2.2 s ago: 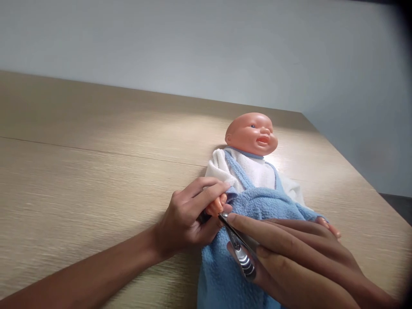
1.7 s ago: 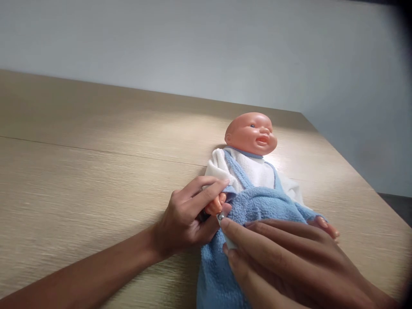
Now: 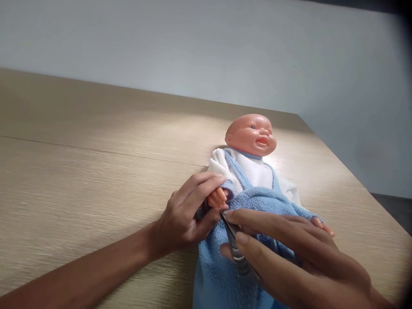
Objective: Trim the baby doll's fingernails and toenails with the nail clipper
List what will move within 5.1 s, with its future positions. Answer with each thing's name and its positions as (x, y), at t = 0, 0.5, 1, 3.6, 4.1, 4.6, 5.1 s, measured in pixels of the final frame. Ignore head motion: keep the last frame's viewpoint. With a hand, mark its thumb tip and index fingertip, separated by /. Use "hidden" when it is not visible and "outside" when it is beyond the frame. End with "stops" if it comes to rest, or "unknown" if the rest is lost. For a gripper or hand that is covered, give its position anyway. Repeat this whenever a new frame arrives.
metal nail clipper: (225, 238) (228, 233) (227, 231) (225, 224) (279, 234) (395, 256) outside
baby doll in blue overalls: (251, 203) (251, 203) (251, 204) (251, 202) (247, 210) (253, 221) (253, 221)
left hand: (222, 205)/(228, 179) (217, 202)/(228, 179) (219, 203)/(230, 180) (217, 201)/(229, 180) (210, 204)/(219, 203) (230, 204)/(227, 203) (302, 202)/(296, 211)

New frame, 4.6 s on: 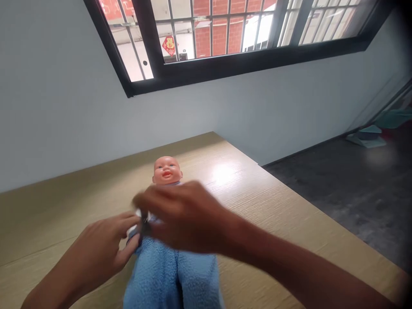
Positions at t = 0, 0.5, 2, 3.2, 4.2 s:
metal nail clipper: (144, 223) (202, 157) (194, 171) (211, 245) (214, 240)
baby doll in blue overalls: (171, 253) (171, 253) (171, 253) (174, 239) (174, 239)
left hand: (139, 231)/(141, 231) (183, 203)/(188, 210) (135, 174)/(130, 179) (202, 227)/(209, 223) (203, 225)/(205, 224)
right hand: (145, 219)/(135, 212) (194, 168)/(203, 162) (190, 184)/(195, 174) (206, 249)/(217, 252) (209, 242)/(217, 244)

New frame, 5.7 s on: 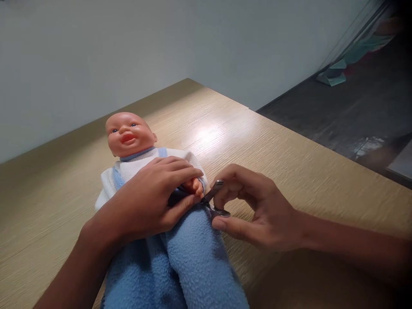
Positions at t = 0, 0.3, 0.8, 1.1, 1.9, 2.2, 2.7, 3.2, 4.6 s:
metal nail clipper: (213, 199) (219, 185) (207, 217) (203, 219) (210, 220) (210, 218) (207, 214) (212, 216) (207, 207)
left hand: (198, 193)/(199, 191) (199, 192)/(199, 192) (195, 191)/(209, 183) (194, 190)/(208, 183) (197, 191)/(206, 186) (198, 194)/(207, 184) (198, 190)/(201, 191) (200, 190)/(199, 194) (199, 187)/(204, 188)
right hand: (213, 225)/(215, 194) (220, 213)/(231, 174) (207, 239)/(209, 221) (214, 226)/(206, 229) (209, 249)/(209, 228) (211, 243)/(208, 226) (213, 230)/(207, 223) (210, 241)/(212, 215) (212, 231)/(207, 207)

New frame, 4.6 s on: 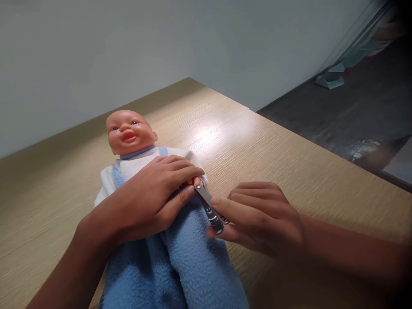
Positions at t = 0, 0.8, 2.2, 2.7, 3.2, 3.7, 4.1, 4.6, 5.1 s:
metal nail clipper: (209, 206) (223, 172) (200, 192) (212, 155) (208, 169) (209, 223) outside hidden hidden
baby doll in blue overalls: (158, 226) (158, 220) (158, 219) (156, 220) (161, 228) (161, 228) (161, 228) (163, 225) (135, 249)
left hand: (201, 186)/(205, 188) (197, 184)/(207, 172) (195, 184)/(201, 189) (196, 182)/(203, 187) (204, 196)/(202, 197) outside unknown
right hand: (213, 230)/(210, 206) (218, 200)/(230, 158) (201, 209)/(197, 179) (220, 145)/(217, 150) (210, 180)/(215, 165) (205, 237)/(212, 205) unknown

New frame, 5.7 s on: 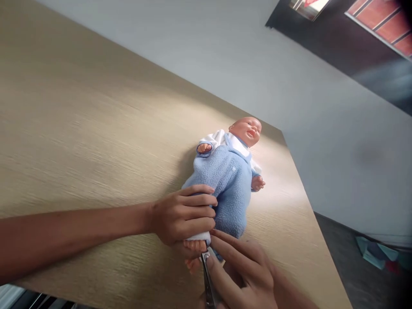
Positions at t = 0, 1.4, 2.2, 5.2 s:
left hand: (208, 249)/(210, 230) (210, 248)/(209, 226) (210, 247)/(207, 228) (211, 227)/(220, 191)

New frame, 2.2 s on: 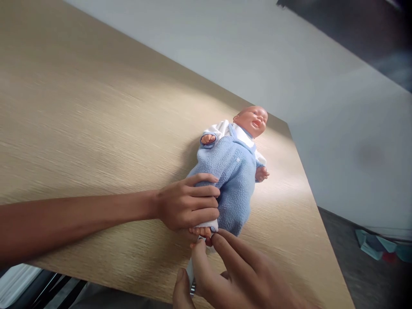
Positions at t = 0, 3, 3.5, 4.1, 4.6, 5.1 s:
metal nail clipper: (193, 268) hidden (203, 242) (201, 241) (195, 235) (194, 236)
left hand: (216, 232)/(211, 215) (216, 213)/(226, 179) (216, 202)/(231, 156) (214, 213)/(229, 197) (210, 211)/(222, 198) (210, 208)/(219, 201)

